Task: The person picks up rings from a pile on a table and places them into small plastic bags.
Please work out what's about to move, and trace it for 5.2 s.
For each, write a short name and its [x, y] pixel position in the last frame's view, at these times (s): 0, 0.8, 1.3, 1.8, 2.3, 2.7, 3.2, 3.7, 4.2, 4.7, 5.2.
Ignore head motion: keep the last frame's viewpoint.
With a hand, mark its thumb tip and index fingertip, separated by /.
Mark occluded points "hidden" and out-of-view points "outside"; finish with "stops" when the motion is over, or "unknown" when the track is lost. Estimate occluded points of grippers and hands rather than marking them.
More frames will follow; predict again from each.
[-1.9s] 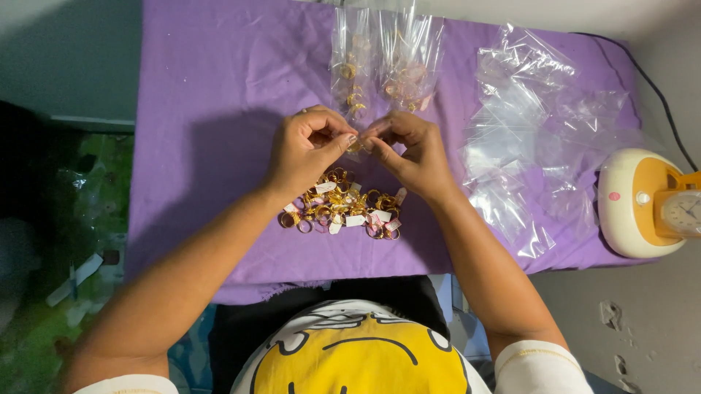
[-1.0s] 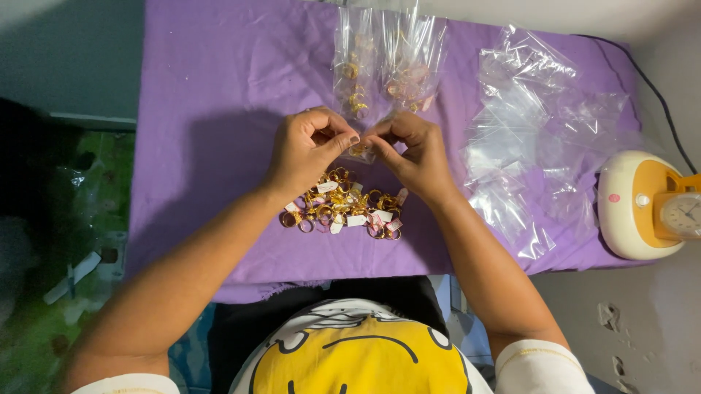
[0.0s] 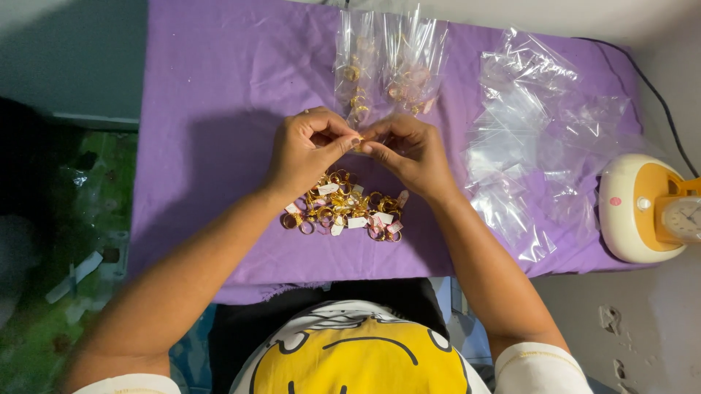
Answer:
small clear plastic bag with a gold ring: [360, 146] [409, 108] [408, 110] [406, 118] [406, 112] [408, 111] [415, 108] [413, 108] [418, 104] stops
left hand: [356, 139]/[355, 136] [351, 132]/[355, 114] [347, 130]/[353, 114] stops
right hand: [356, 147]/[359, 139] [408, 110]/[413, 107] [410, 115]/[418, 107] [405, 131]/[407, 125] [408, 127]/[411, 120] [411, 124]/[414, 118] [412, 125]/[417, 117] [415, 124]/[425, 106] [421, 121]/[440, 94] [491, 130]/[499, 112] [573, 153]/[624, 103]

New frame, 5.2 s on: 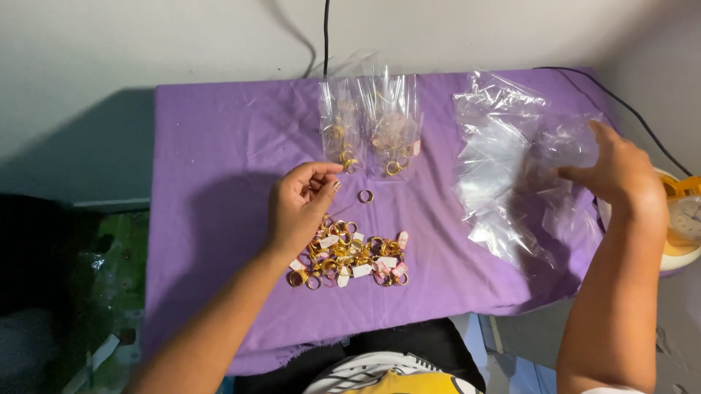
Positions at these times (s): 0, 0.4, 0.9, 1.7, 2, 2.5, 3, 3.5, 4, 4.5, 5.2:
small clear plastic bag: hidden [554, 172] [520, 163] [371, 187] [374, 198] [376, 200] [377, 205] [372, 192] [352, 190] [357, 191] [367, 188]
gold ring: hidden hidden hidden hidden hidden hidden hidden hidden [362, 247] [378, 223] [392, 171]
left hand: [335, 184]/[341, 171] [334, 184]/[341, 170] [337, 190]/[343, 175] [348, 190]/[355, 192] [353, 199]/[356, 196] [354, 199]/[357, 208] [360, 212]/[363, 201] [352, 202]/[354, 198] [339, 186]/[339, 180] [340, 190]/[342, 185] [348, 198]/[350, 192]
right hand: [558, 173]/[593, 121] [557, 167]/[558, 148] [527, 164]/[513, 161] [390, 174]/[401, 140] [396, 172]/[397, 155] [395, 170]/[400, 170] [382, 184]/[384, 175] [393, 171]/[391, 173] [366, 252]/[360, 243] [378, 221]/[380, 214] [397, 169]/[405, 167]

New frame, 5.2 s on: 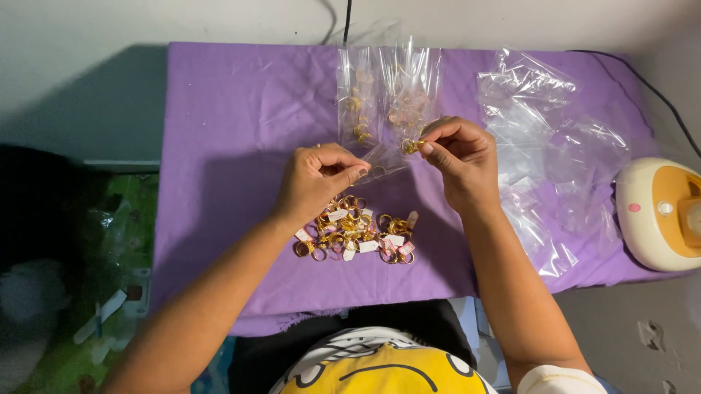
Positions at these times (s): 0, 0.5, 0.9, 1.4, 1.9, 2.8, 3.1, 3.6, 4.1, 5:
gold ring: [411, 146] [405, 150] [407, 152] [408, 151] [409, 152] [410, 151] [412, 152] [405, 156] [405, 157] [389, 174]
right hand: [417, 144]/[425, 142] [408, 150]/[417, 148] [410, 148]/[417, 148] [410, 146]/[418, 147] [411, 147]/[419, 148] [412, 146]/[418, 146] [412, 148]/[420, 148] [407, 153]/[414, 152] [407, 152]/[413, 152] [395, 172]/[399, 167]

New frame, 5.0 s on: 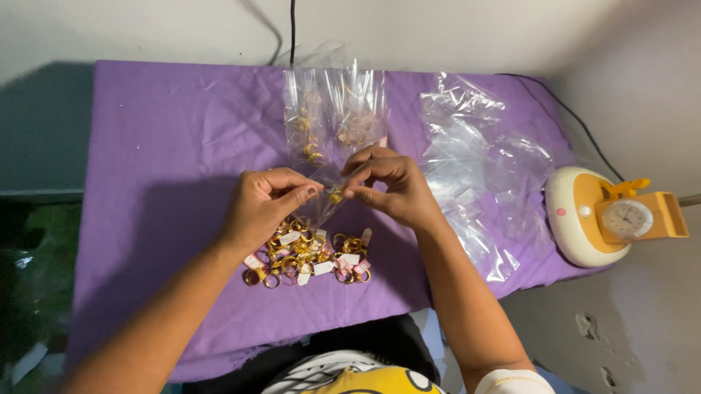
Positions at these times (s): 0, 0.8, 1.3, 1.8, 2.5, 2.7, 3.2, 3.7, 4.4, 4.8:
small clear plastic bag: [328, 195] [323, 203] [318, 208] [322, 202] [321, 208] [324, 208] [322, 201] [325, 204] [325, 183] [330, 179]
gold ring: [335, 195] [329, 204] [322, 211] [318, 216] [310, 224] [310, 225] [313, 204] [308, 215] [321, 197] [323, 194]
left hand: [315, 189]/[320, 187] [325, 201]/[330, 198] [320, 199]/[327, 198] [322, 209]/[328, 197] [327, 208]/[332, 193] [327, 212]/[332, 196] [309, 185]/[321, 183] [314, 192]/[326, 191] [310, 197]/[314, 190] [312, 193]/[312, 195]
right hand: [341, 193]/[345, 188] [330, 201]/[330, 191] [327, 206]/[327, 198] [326, 209]/[325, 201] [325, 230]/[317, 216] [324, 237]/[311, 223] [335, 200]/[323, 195] [331, 218]/[317, 210] [336, 179]/[334, 169] [341, 177]/[350, 134]

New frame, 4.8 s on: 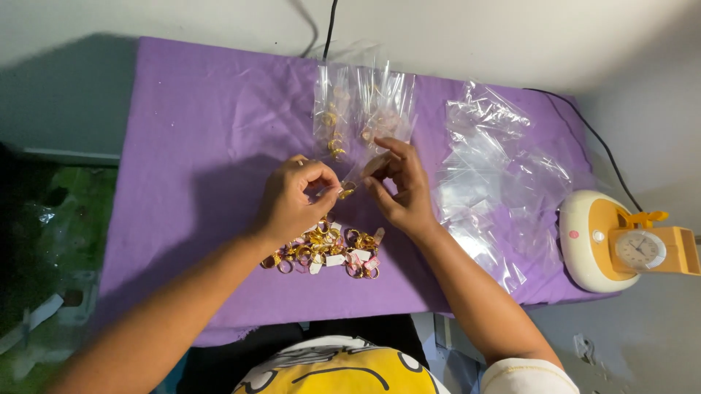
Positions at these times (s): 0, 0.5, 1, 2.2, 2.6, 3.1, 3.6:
small clear plastic bag: [355, 178] [356, 177] [351, 168] [347, 153] [340, 148] stops
gold ring: [346, 192] [350, 192] [349, 186] [349, 169] [344, 165] stops
left hand: [336, 190]/[336, 192] [336, 190]/[335, 191] [329, 183]/[328, 180] [321, 172]/[322, 170] [318, 167]/[320, 166] [322, 159]/[319, 158] [317, 157]/[320, 157]
right hand: [366, 178]/[380, 137] [367, 179]/[384, 136] [360, 174]/[379, 126] [362, 163]/[370, 126] [378, 159]/[381, 128] [375, 150]/[371, 126] [368, 157]/[364, 148]

